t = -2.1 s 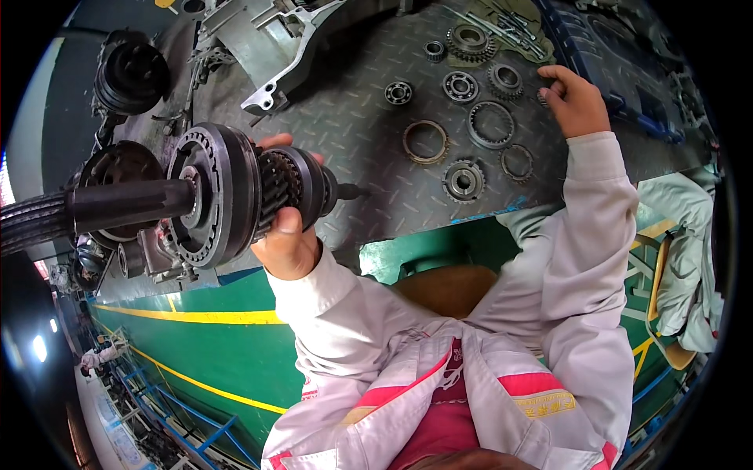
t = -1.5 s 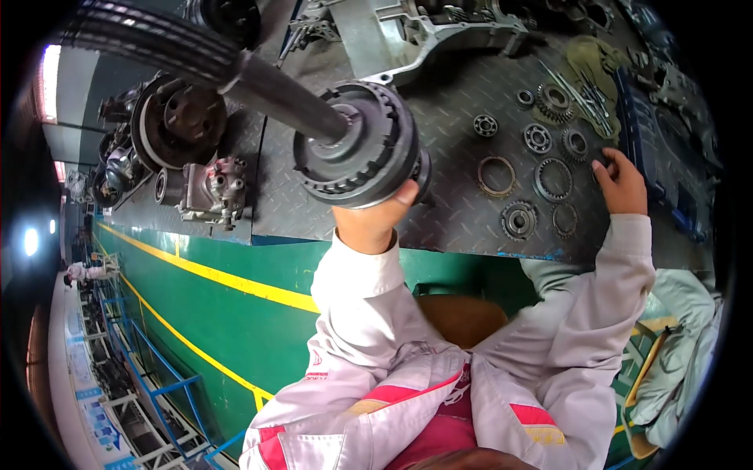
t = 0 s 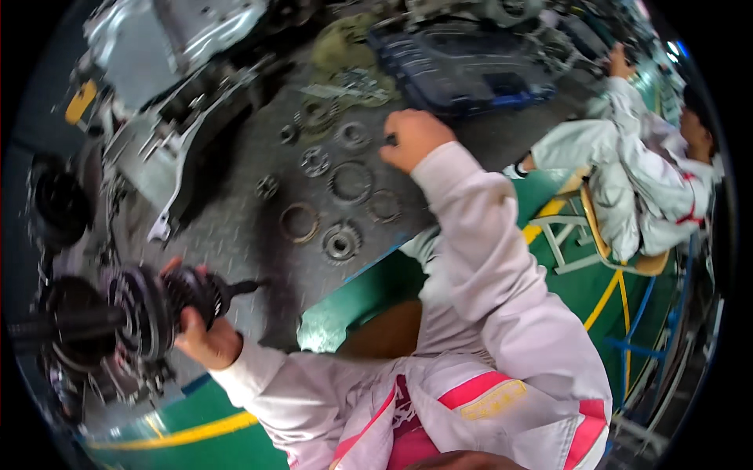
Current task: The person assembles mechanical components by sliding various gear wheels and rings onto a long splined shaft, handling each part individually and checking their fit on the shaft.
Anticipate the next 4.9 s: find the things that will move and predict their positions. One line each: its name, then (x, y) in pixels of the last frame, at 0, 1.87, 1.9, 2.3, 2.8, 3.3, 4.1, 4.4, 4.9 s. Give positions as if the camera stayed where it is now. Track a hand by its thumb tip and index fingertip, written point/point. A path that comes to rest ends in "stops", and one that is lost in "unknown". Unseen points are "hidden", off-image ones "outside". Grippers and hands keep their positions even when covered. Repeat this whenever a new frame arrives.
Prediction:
splined shaft with gears: (151, 310) (158, 295) (158, 296) (156, 297) (155, 289) (251, 281) (170, 276) (139, 291) (143, 305)
left hand: (186, 309)/(153, 273) (197, 294)/(160, 263) (197, 293)/(161, 263) (198, 295)/(161, 263) (197, 285)/(161, 255) (177, 303)/(164, 284) (167, 282)/(153, 277) (161, 285)/(145, 264) (184, 298)/(151, 268)
right hand: (390, 148)/(396, 131) (390, 162)/(394, 143) (389, 161)/(394, 142) (389, 164)/(395, 144) (385, 163)/(398, 146) (372, 160)/(373, 149) (373, 161)/(371, 152) (368, 172)/(378, 152) (365, 156)/(383, 151)

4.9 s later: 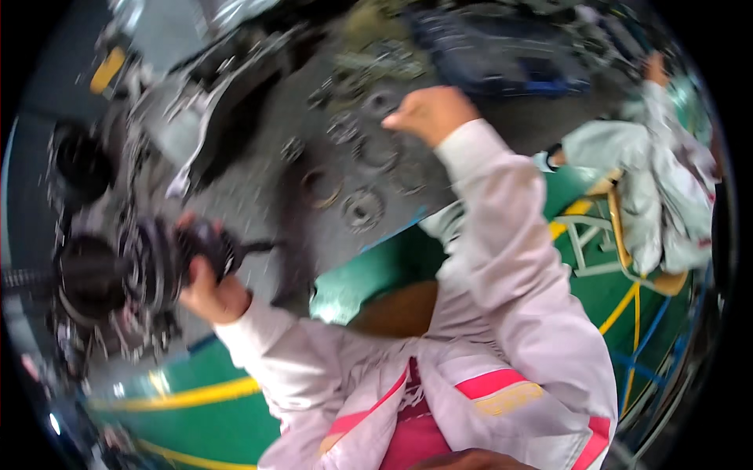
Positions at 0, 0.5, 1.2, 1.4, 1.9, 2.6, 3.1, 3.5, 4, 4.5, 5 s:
splined shaft with gears: (153, 264) (161, 263) (169, 261) (174, 257) (160, 263) (178, 253) (173, 255) (167, 257) (171, 254) (182, 244) (182, 237)
small dark metal ring: hidden (414, 98) (414, 97) (417, 97) (420, 115) (421, 111) stops
left hand: (194, 258)/(165, 229) (200, 259)/(163, 223) (214, 258)/(167, 216) (224, 256)/(170, 211) (199, 263)/(163, 220) (223, 254)/(173, 212) (213, 256)/(170, 217) (208, 257)/(166, 218) (213, 254)/(172, 215) (228, 247)/(174, 216) (239, 245)/(196, 217)
right hand: (390, 125)/(409, 122) (417, 112)/(416, 102) (412, 108)/(420, 102) (418, 107)/(422, 99) (414, 129)/(435, 122) (417, 131)/(434, 121) (419, 123)/(429, 114) stops

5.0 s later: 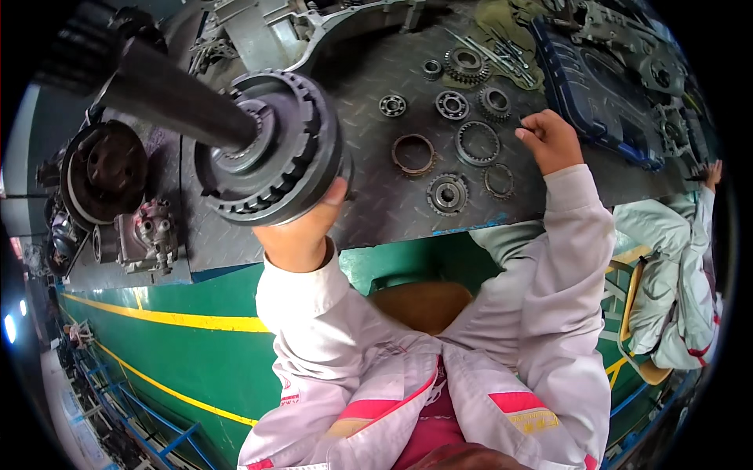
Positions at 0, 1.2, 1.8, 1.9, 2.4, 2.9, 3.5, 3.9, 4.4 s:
splined shaft with gears: (265, 143) (237, 159) (233, 161) (232, 162) (228, 162) (220, 161) (219, 163) (235, 162) (270, 134)
small dark metal ring: (524, 121) hidden (534, 116) (534, 116) (555, 102) (558, 102) (553, 102) (560, 112) (560, 113)
left hand: (341, 179)/(288, 128) (300, 176)/(250, 117) (295, 173)/(246, 119) (294, 173)/(245, 121) (291, 176)/(242, 123) (279, 175)/(240, 121) (279, 178)/(236, 126) (294, 175)/(243, 120) (339, 177)/(288, 127)
right hand: (514, 132)/(528, 132) (522, 123)/(537, 125) (525, 125)/(538, 125) (527, 120)/(542, 126) (570, 98)/(553, 100) (574, 99)/(556, 103) (567, 97)/(547, 97) (571, 96)/(560, 118) (568, 100)/(556, 122)

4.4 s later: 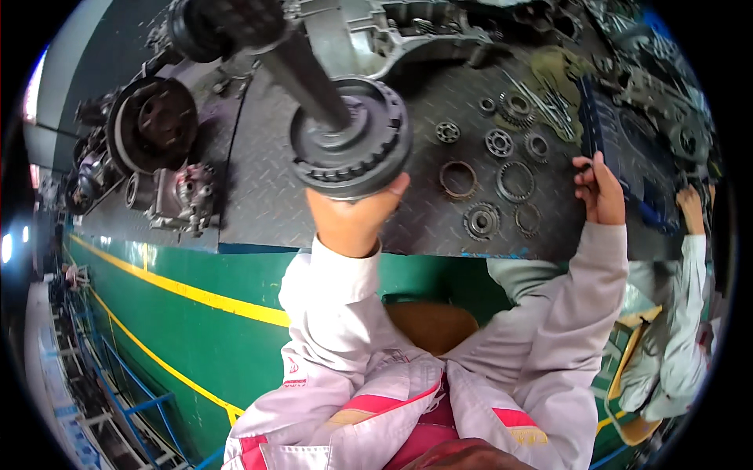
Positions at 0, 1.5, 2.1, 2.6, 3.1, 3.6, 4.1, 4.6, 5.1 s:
splined shaft with gears: (346, 132) (320, 142) (329, 141) (325, 142) (321, 144) (322, 141) (321, 141) (317, 141) (310, 141)
small dark metal ring: (591, 166) (573, 165) (575, 166) (576, 164) (586, 163) (586, 162) (583, 165) (575, 158) (572, 156)
left hand: (398, 183)/(363, 130) (372, 172)/(328, 115) (385, 174)/(330, 114) (378, 171)/(332, 112) (374, 170)/(334, 113) (377, 172)/(333, 112) (376, 170)/(332, 112) (373, 169)/(333, 112) (366, 168)/(325, 112)
right hand: (599, 155)/(586, 173) (579, 156)/(568, 168) (579, 154)/(567, 170) (586, 153)/(571, 165) (594, 152)/(577, 159) (593, 153)/(577, 159) (591, 154)/(577, 162) (573, 160)/(564, 155) (568, 155)/(568, 177)

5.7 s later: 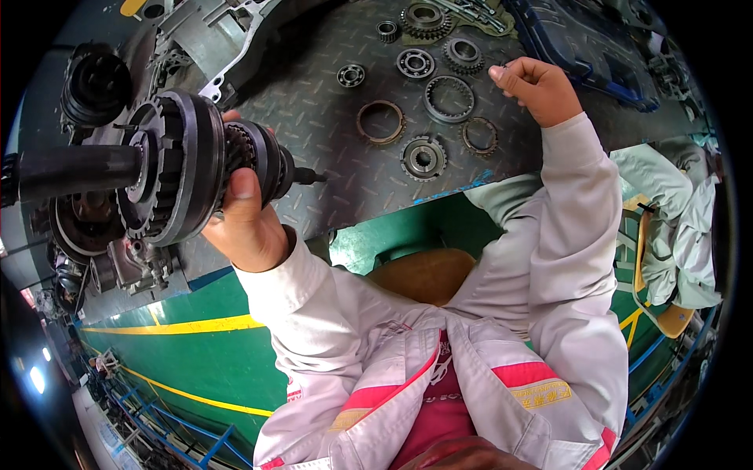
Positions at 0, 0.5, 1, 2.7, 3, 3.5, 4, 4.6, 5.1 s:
splined shaft with gears: (182, 167) (188, 164) (199, 147) (175, 159) (177, 158) (191, 149) (178, 156) stops
small dark metal ring: (494, 73) (475, 96) (511, 87) hidden hidden hidden hidden hidden (504, 79)
left hand: (248, 168)/(193, 123) (254, 165)/(196, 120) (282, 162)/(227, 115) (218, 158)/(194, 128) (219, 159)/(194, 129) (230, 161)/(206, 128) (226, 159)/(200, 126) stops
right hand: (494, 71)/(504, 84) (475, 116)/(486, 104) (499, 99)/(506, 84) (494, 109)/(502, 104) (492, 109)/(504, 104) (490, 115)/(502, 102) (492, 111)/(504, 107) (495, 106)/(501, 101) (498, 90)/(505, 76)

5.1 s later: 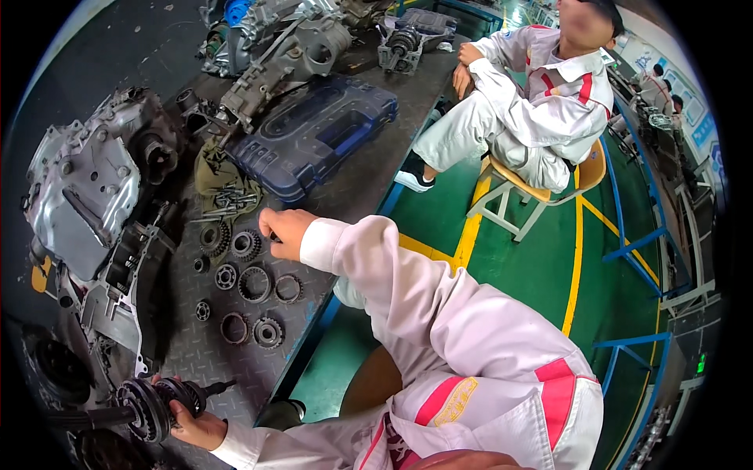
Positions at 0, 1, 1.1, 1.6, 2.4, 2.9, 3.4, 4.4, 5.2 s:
small dark metal ring: (274, 236) (269, 236) (270, 228) (258, 233) (256, 238) (262, 234) (253, 233) (268, 234) (395, 175)
left hand: (169, 400)/(147, 387) (169, 400)/(147, 387) (169, 400)/(147, 388) (172, 398)/(149, 386) (180, 393)/(152, 382) (178, 396)/(152, 385) (175, 398)/(150, 387) (185, 404)/(147, 391) (186, 400)/(143, 390)
right hand: (277, 247)/(274, 233) (249, 217)/(258, 239) (253, 207)/(254, 230) (248, 212)/(254, 234) (251, 227)/(252, 231) (249, 242)/(251, 239) (251, 225)/(251, 235) (252, 214)/(257, 231) (384, 177)/(384, 168)

